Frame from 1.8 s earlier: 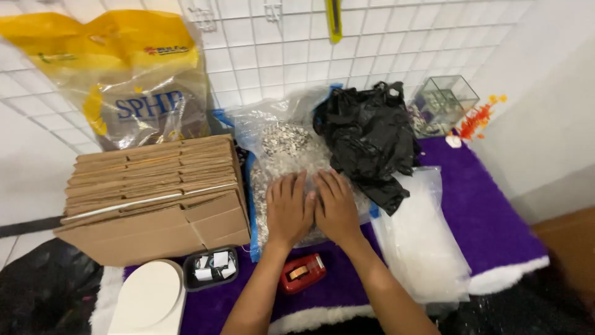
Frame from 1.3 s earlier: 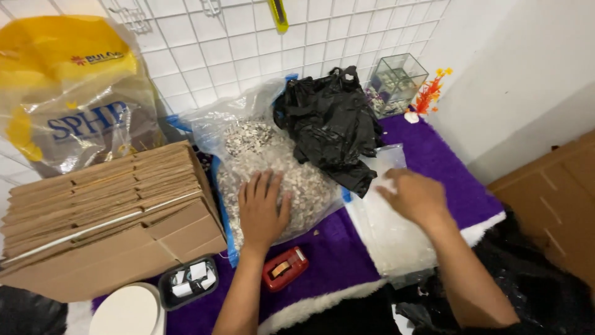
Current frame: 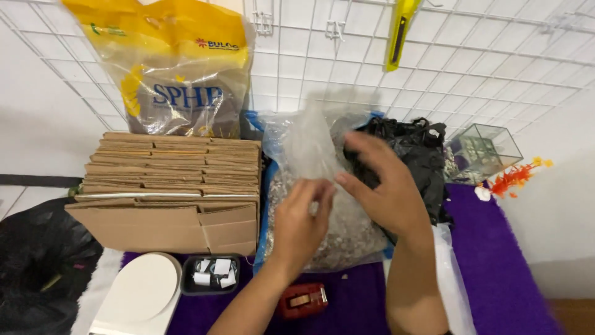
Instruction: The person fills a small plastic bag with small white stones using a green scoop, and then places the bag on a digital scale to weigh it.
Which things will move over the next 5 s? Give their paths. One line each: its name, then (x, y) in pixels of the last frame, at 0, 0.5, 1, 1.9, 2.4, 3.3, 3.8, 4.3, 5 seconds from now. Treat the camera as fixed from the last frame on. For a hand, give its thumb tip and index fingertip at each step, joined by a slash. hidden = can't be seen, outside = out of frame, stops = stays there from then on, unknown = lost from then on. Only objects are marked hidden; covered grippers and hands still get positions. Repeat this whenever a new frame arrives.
small clear plastic bag: (314, 158) (345, 150) (335, 167) (337, 169) (333, 175) (338, 186) (334, 173) (324, 175) (326, 168)
left hand: (332, 192)/(330, 191) (312, 173)/(317, 173) (330, 188)/(316, 164) (330, 185)/(322, 182) (329, 188)/(323, 171) (335, 194)/(334, 185) (317, 184)/(316, 161) (313, 184)/(318, 173) (321, 186)/(318, 174)
right hand: (340, 175)/(345, 140) (332, 194)/(330, 178) (355, 180)/(348, 181) (349, 172)/(350, 170) (342, 188)/(357, 196) (346, 187)/(349, 186) (354, 170)/(364, 170) (328, 188)/(332, 155) (333, 177)/(350, 151)

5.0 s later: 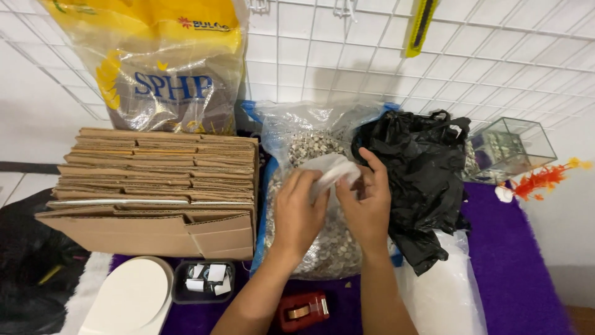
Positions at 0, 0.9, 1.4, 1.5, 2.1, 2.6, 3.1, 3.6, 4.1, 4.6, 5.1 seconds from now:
small clear plastic bag: (333, 173) (333, 181) (330, 174) (331, 174) (326, 182) (323, 178) (326, 182) (328, 179) (312, 201) (304, 198) (305, 202)
left hand: (326, 190)/(323, 178) (311, 177)/(310, 149) (308, 180)/(308, 162) (309, 188)/(311, 163) (308, 193)/(316, 175) (320, 181)/(311, 166) (315, 186)/(312, 163) (303, 196)/(281, 156) (293, 183)/(313, 184) (297, 189)/(312, 184) (295, 191)/(310, 187)
right hand: (340, 182)/(361, 152) (358, 182)/(353, 176) (347, 176)/(360, 177) (349, 173)/(358, 173) (342, 181)/(344, 164) (326, 183)/(332, 157) (342, 187)/(343, 159) (343, 176)/(338, 157) (337, 212)/(321, 201) (319, 208)/(302, 195) (317, 192)/(309, 186)

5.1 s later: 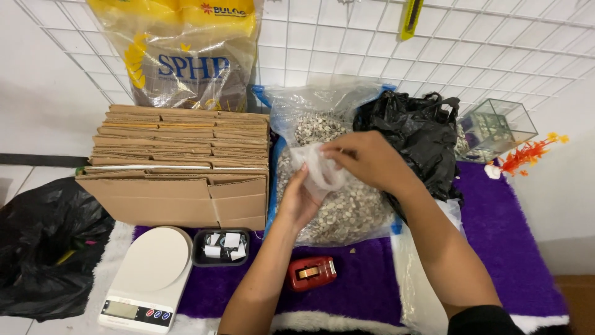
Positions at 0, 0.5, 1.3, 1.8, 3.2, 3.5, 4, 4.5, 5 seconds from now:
small clear plastic bag: (317, 168) (308, 172) (307, 180) (306, 177) (343, 176) (425, 169) (422, 157) (420, 151) (418, 150)
green plastic scoop: hidden hidden hidden hidden hidden hidden hidden (414, 198) (448, 213)
black plastic bag: (413, 140) (413, 140) (413, 140) (421, 147) (427, 146) (424, 140) (436, 144) (440, 143) (423, 152)
left hand: (308, 160)/(320, 157) (292, 164)/(311, 164) (297, 171)/(309, 172) (295, 168)/(309, 169) (334, 164)/(351, 162) (421, 155)/(415, 157) (421, 142)/(407, 146) (415, 137)/(414, 135) (414, 138)/(409, 144)
right hand: (329, 157)/(321, 152) (354, 146)/(349, 140) (340, 193)/(335, 188) (410, 187)/(418, 164) (399, 221)/(407, 202) (405, 225)/(411, 221) (416, 218)/(415, 215) (416, 211)/(417, 209) (514, 227)/(509, 221)

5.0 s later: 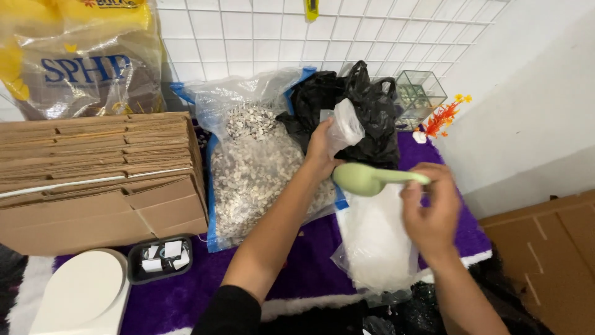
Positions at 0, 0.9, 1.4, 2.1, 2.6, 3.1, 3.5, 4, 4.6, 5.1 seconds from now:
small clear plastic bag: (342, 126) (300, 130) (242, 145) (227, 154) (224, 155) (225, 154) (225, 153) (232, 137) (238, 124) (239, 127)
green plastic scoop: (367, 179) (350, 163) (349, 144) (280, 103) (264, 103) (266, 117) (268, 117) (290, 106) (285, 84) (266, 104)
left hand: (334, 114)/(335, 122) (287, 123)/(305, 127) (224, 144)/(246, 141) (201, 151)/(227, 145) (207, 156)/(224, 150) (207, 154)/(224, 148) (206, 152)/(222, 148) (212, 131)/(223, 132) (228, 120)/(235, 120) (237, 116)/(238, 114)
right hand: (420, 180)/(417, 176) (362, 196)/(371, 170) (372, 163)/(374, 155) (300, 95)/(293, 87) (271, 87)/(285, 89) (274, 103)/(287, 102) (278, 109)/(288, 107) (305, 101)/(318, 106) (303, 80)/(313, 86) (279, 84)/(294, 89)

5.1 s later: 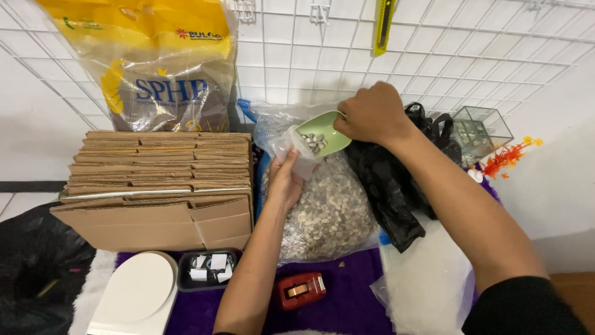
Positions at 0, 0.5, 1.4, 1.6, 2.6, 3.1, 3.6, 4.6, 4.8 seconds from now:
small clear plastic bag: (297, 154) (295, 151) (276, 155) (278, 154) (278, 153) (278, 156) (278, 155) (291, 147) (287, 145)
green plastic scoop: (324, 133) (323, 125) (311, 139) (300, 140) (307, 139) (307, 140) (319, 138) (344, 118) (333, 123)
left hand: (297, 143)/(297, 141) (290, 144)/(290, 142) (268, 152)/(270, 145) (271, 153)/(271, 146) (271, 148)/(271, 145) (265, 148)/(271, 146) (267, 151)/(269, 151) (289, 145)/(285, 146) (291, 148)/(287, 147)
right hand: (341, 116)/(354, 121) (342, 116)/(352, 107) (325, 123)/(326, 134) (310, 122)/(310, 130) (320, 124)/(322, 130) (318, 140)/(323, 130) (332, 137)/(347, 142) (360, 118)/(371, 124) (349, 117)/(361, 121)

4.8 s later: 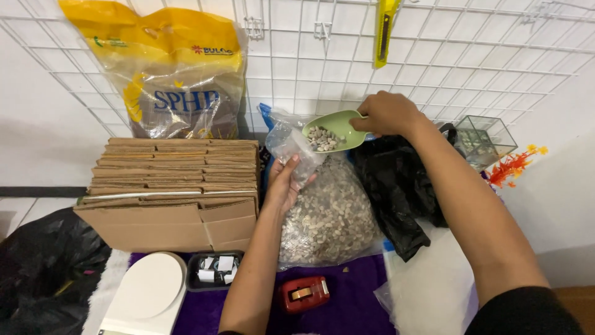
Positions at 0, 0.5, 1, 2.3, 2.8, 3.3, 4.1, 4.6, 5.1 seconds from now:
small clear plastic bag: (294, 152) (294, 153) (293, 152) (291, 159) (292, 158) (298, 161) (294, 164) (294, 163) (293, 157)
green plastic scoop: (337, 131) (332, 133) (325, 131) (325, 153) (341, 143) (332, 136) (321, 139) (318, 139) (332, 131)
right hand: (353, 125)/(364, 129) (347, 120)/(360, 116) (342, 115)/(359, 115) (335, 147)/(347, 150) (354, 143)/(368, 148) (347, 132)/(363, 137) (341, 124)/(350, 124) (340, 124)/(351, 126) (357, 125)/(366, 135)

